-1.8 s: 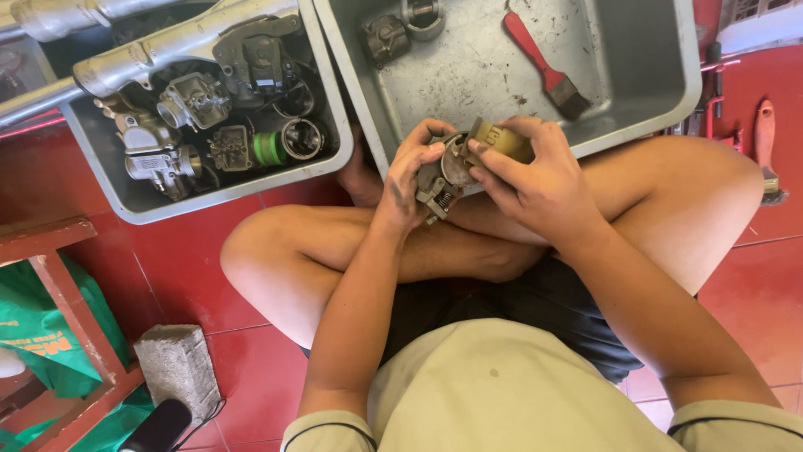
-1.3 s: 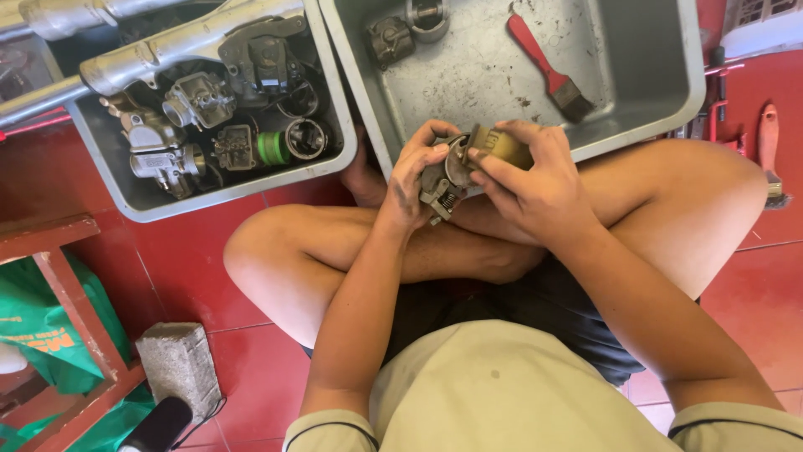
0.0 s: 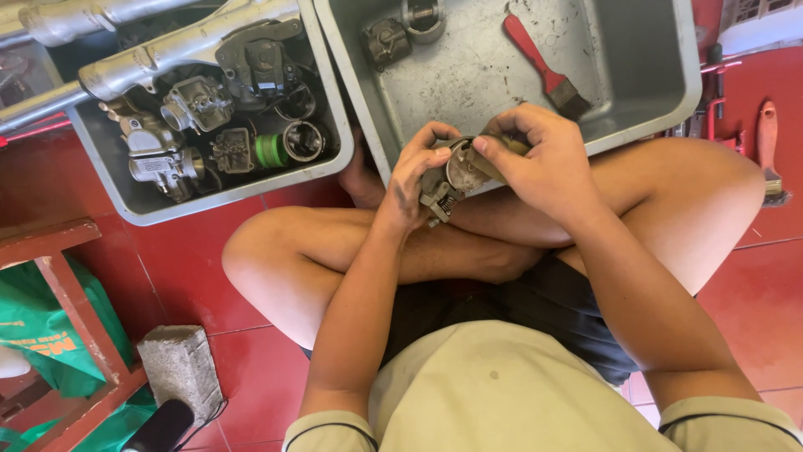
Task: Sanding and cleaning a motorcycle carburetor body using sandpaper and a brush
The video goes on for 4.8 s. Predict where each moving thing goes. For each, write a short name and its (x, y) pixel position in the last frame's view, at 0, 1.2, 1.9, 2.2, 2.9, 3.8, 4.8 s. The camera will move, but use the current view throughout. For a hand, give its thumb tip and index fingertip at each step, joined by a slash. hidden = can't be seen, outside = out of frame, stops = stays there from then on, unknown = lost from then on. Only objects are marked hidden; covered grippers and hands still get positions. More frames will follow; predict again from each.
grimy metal carburetor body: (452, 176) (447, 173) (442, 172) (443, 173) (445, 171) (434, 167) (434, 169)
folded piece of sandpaper: (504, 151) (501, 155) (498, 174) (502, 169) (514, 160) (477, 156) (483, 154)
left hand: (450, 161)/(466, 142) (433, 172)/(450, 118) (424, 156)/(454, 117) (423, 155)/(453, 117) (424, 151)/(452, 116) (406, 148)/(439, 114) (411, 135)/(446, 111)
right hand: (478, 146)/(491, 140) (474, 147)/(479, 138) (496, 147)/(496, 152) (484, 168)/(495, 147) (504, 148)/(523, 126) (455, 185)/(453, 167) (469, 177)/(464, 163)

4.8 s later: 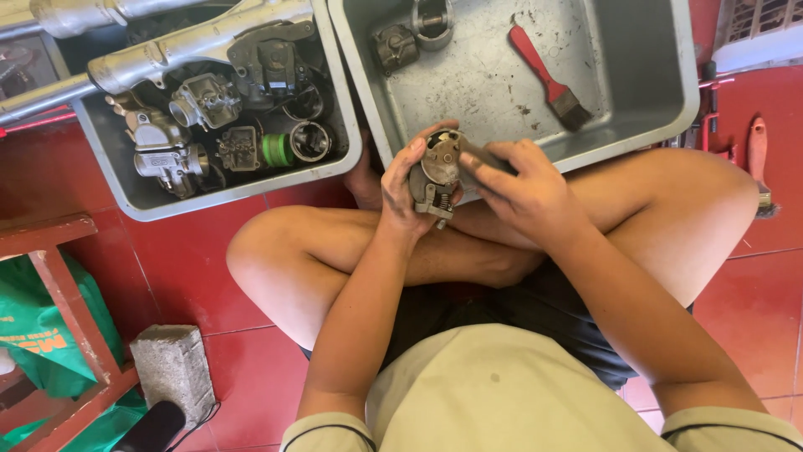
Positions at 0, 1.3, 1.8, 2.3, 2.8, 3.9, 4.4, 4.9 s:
folded piece of sandpaper: (487, 159) (497, 159) (495, 162) (489, 184) (500, 170) (501, 166) (504, 161) (492, 171)
right hand: (473, 181)/(468, 167) (483, 181)/(480, 167) (483, 187)/(478, 172) (466, 207)/(463, 180) (481, 178)/(476, 178) (484, 179)/(482, 178) (484, 170)/(482, 166) (470, 181)/(470, 178)

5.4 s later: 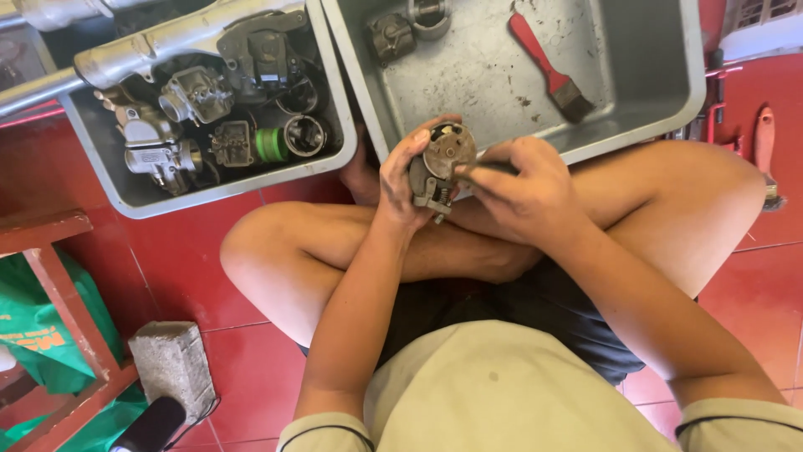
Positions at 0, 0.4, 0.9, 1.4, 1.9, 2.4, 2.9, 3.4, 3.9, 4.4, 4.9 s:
folded piece of sandpaper: (491, 168) (494, 165) (494, 174) (505, 154) (489, 154) (481, 157) (487, 157) (494, 156) (496, 145) (499, 149) (504, 152)
left hand: (420, 132)/(454, 112) (421, 131)/(453, 110) (423, 131)/(457, 114) (420, 133)/(452, 116) (429, 140)/(456, 118) (435, 144)/(461, 122) (433, 143)/(468, 127) (471, 163)/(479, 139) (448, 144)/(470, 130) stops
right hand: (470, 177)/(469, 176) (471, 175)/(471, 172) (471, 180)/(469, 182) (484, 162)/(483, 161) (465, 161)/(467, 163) (462, 163)/(467, 175) (469, 168)/(469, 172) (477, 168)/(475, 178) (475, 166)/(476, 168) (474, 166)/(479, 164) (481, 157)/(480, 158)

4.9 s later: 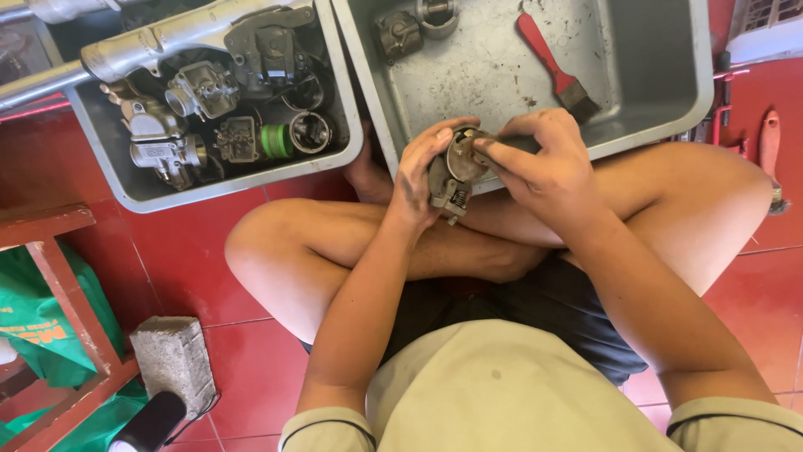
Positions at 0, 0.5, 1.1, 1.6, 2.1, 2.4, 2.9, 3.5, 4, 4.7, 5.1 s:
folded piece of sandpaper: (511, 147) (504, 150) (499, 148) (503, 144) (504, 144) (506, 143) (517, 154) (499, 166) (491, 175) (487, 167) (486, 148)
left hand: (450, 137)/(478, 126) (446, 132)/(471, 116) (444, 129)/(467, 111) (440, 131)/(463, 114) (441, 135)/(458, 114) (447, 132)/(472, 114) (485, 179)/(467, 122) (425, 135)/(459, 109) (424, 132)/(455, 112) (437, 131)/(471, 119) (443, 134)/(468, 118)
right hand: (488, 151)/(486, 153) (481, 155)/(482, 159) (476, 157)/(476, 161) (479, 145)/(481, 149) (474, 144)/(482, 145) (478, 148)/(485, 151) (499, 162)/(498, 167) (477, 177)/(475, 175) (465, 178)/(465, 182) (464, 169)/(467, 170) (460, 151)/(464, 153)

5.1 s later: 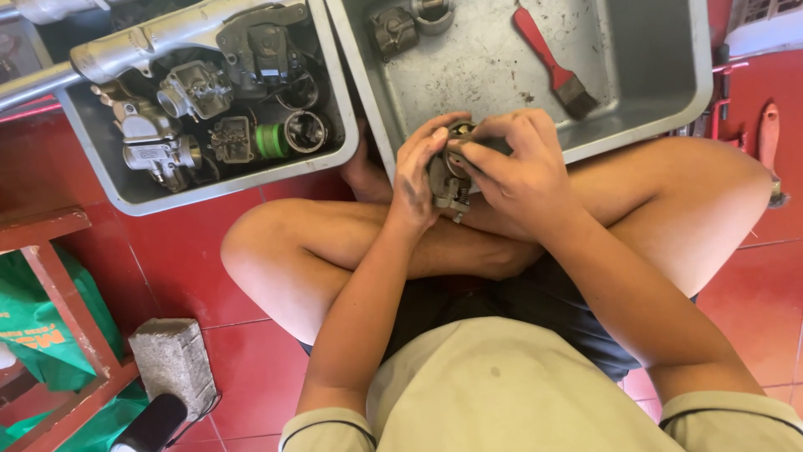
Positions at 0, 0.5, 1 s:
folded piece of sandpaper: (486, 147) (504, 133) (504, 126)
right hand: (459, 150)/(463, 152) (476, 141)/(479, 142) (470, 136)/(480, 139)

